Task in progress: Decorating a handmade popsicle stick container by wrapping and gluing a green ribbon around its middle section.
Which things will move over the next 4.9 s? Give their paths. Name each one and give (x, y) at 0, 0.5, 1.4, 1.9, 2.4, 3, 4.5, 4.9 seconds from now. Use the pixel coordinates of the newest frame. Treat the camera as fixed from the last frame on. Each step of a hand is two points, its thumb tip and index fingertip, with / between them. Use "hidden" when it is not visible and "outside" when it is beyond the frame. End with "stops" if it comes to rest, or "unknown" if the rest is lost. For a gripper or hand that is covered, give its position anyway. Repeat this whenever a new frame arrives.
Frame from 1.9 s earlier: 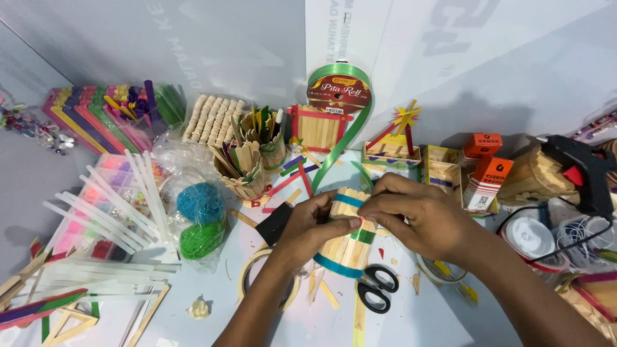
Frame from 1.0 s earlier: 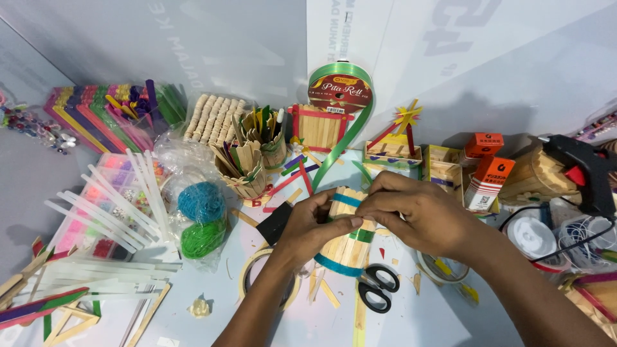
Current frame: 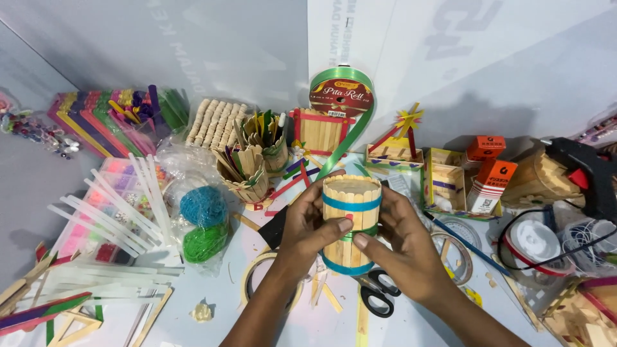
popsicle stick container with blue and green ribbons: (350, 226) (352, 223) (353, 221) (355, 221) (356, 222) (359, 224) (368, 234) (363, 213)
small red decorative piece: (349, 217) (351, 220) (356, 220) (362, 219) (361, 221) (357, 228) hidden hidden
left hand: (348, 222)/(344, 173) (350, 225)/(341, 172) (356, 225)/(341, 172) (358, 226)/(341, 172) (360, 226)/(342, 172) (355, 231)/(356, 185) (363, 262)/(367, 194) (359, 240)/(349, 180)
right hand: (358, 235)/(371, 185) (356, 230)/(368, 183) (359, 229)/(370, 183) (363, 227)/(363, 184) (363, 229)/(367, 183) (360, 233)/(364, 184) (368, 260)/(356, 199) (363, 238)/(369, 228)

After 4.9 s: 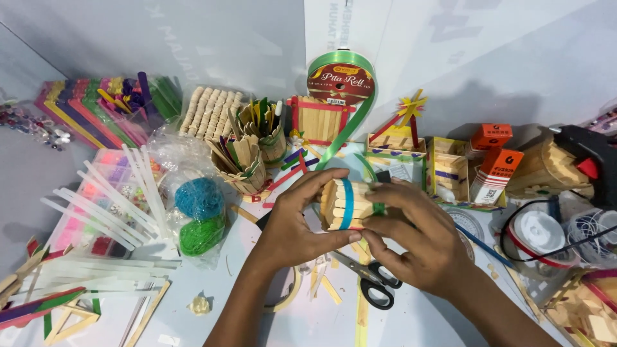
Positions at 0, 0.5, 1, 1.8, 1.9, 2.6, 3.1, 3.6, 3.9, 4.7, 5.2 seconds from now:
left hand: (360, 235)/(350, 173) (362, 237)/(351, 173) (360, 238)/(351, 172) (353, 233)/(350, 173) (353, 232)/(348, 173) (352, 233)/(350, 173) (351, 233)/(350, 173) (352, 237)/(352, 175) (354, 235)/(353, 175) (349, 235)/(350, 176) (342, 229)/(338, 168)
right hand: (363, 233)/(370, 223) (365, 236)/(368, 231) (362, 235)/(367, 230) (362, 242)/(364, 231) (361, 241)/(364, 230) (364, 240)/(364, 215) (361, 238)/(361, 213) (360, 238)/(364, 186) (359, 236)/(362, 188) (390, 228)/(402, 168) (481, 194)/(481, 180)

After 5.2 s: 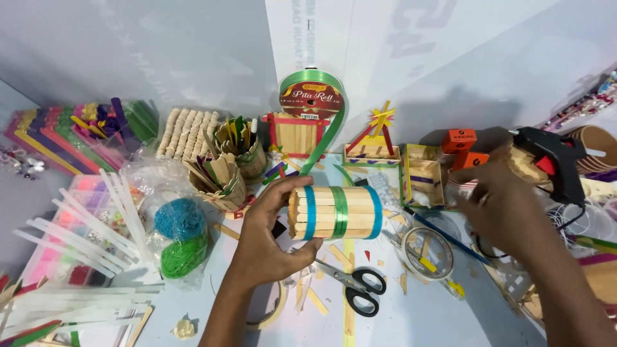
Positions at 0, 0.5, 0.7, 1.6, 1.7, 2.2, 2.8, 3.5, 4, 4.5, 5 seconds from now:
small white glue bottle: hidden hidden (433, 185) (377, 249) stops
right hand: (451, 195)/(450, 181) (421, 205)/(418, 184) (428, 193)/(432, 176) (373, 264)/(368, 233) (374, 262)/(365, 234) (373, 263)/(365, 232) (375, 260)/(369, 233) stops

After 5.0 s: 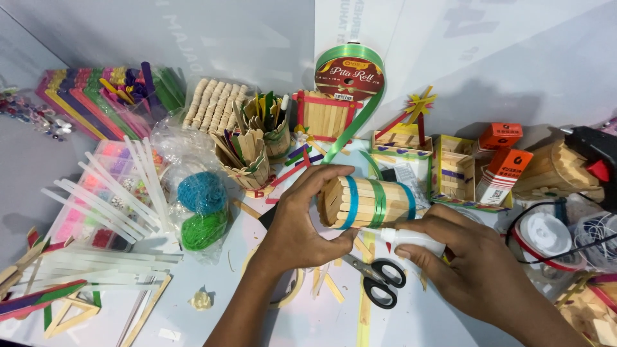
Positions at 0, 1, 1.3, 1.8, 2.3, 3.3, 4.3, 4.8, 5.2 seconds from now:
popsicle stick container with blue and green ribbons: (367, 203) (368, 203) (368, 203) (370, 203) (371, 204) (365, 200) (359, 197) (356, 195) (351, 188)
small white glue bottle: (411, 240) (412, 239) (424, 238) (478, 194) (403, 238) (404, 233) (454, 173) (456, 178) (458, 182)
left hand: (353, 230)/(353, 171) (353, 230)/(352, 171) (352, 230)/(352, 169) (349, 232)/(350, 168) (353, 232)/(354, 170) (349, 227)/(347, 167) (341, 224)/(336, 159) (340, 219)/(335, 160) (335, 216)/(326, 153)
right hand: (404, 251)/(399, 228) (404, 250)/(399, 228) (415, 247)/(413, 232) (458, 207)/(454, 192) (365, 238)/(390, 241) (367, 230)/(394, 237) (445, 168)/(458, 158) (453, 186)/(453, 181) (391, 253)/(390, 244)

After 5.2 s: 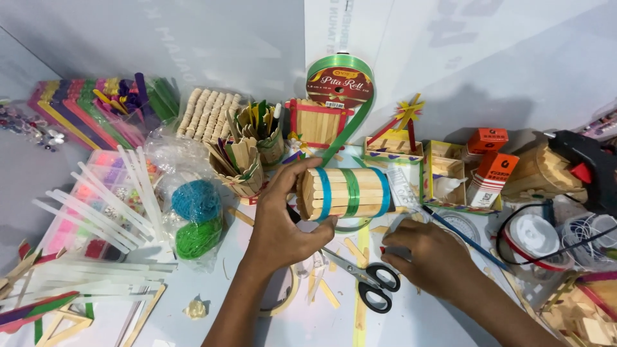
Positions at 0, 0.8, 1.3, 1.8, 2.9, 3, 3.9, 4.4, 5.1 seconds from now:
popsicle stick container with blue and green ribbons: (344, 194) (345, 195) (345, 195) (345, 195) (369, 215) (369, 215) (376, 216) stops
small red stick piece: (383, 250) hidden hidden hidden (375, 214) (371, 213) stops
left hand: (329, 221)/(319, 160) (333, 223)/(321, 162) (332, 223)/(320, 164) (333, 223)/(321, 164) (362, 225)/(349, 179) stops
right hand: (386, 257)/(384, 248) (382, 254)/(385, 254) (383, 253)/(382, 255) (381, 255)/(381, 255) (376, 216)/(375, 208) (372, 214)/(371, 203) (380, 214)/(377, 204) (378, 218)/(372, 210) (378, 213)/(362, 208)

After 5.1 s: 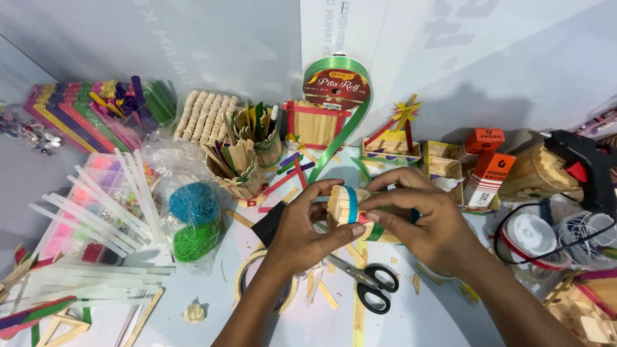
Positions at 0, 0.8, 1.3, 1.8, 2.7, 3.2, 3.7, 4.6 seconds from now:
popsicle stick container with blue and green ribbons: (371, 214) (372, 214) (375, 213) (373, 213) (375, 210) (374, 210) (374, 210) (357, 204)
left hand: (361, 228)/(346, 185) (359, 225)/(344, 183) (356, 226)/(346, 182) (352, 218)/(344, 183) (357, 233)/(342, 177) (357, 235)/(338, 179) (356, 238)/(339, 178) (338, 231)/(323, 173)
right hand: (374, 213)/(359, 208) (385, 208)/(381, 176) (383, 246)/(379, 184) (378, 247)/(373, 184) (380, 242)/(381, 182) (370, 237)/(386, 169) (369, 238)/(386, 171) (453, 207)/(457, 157)

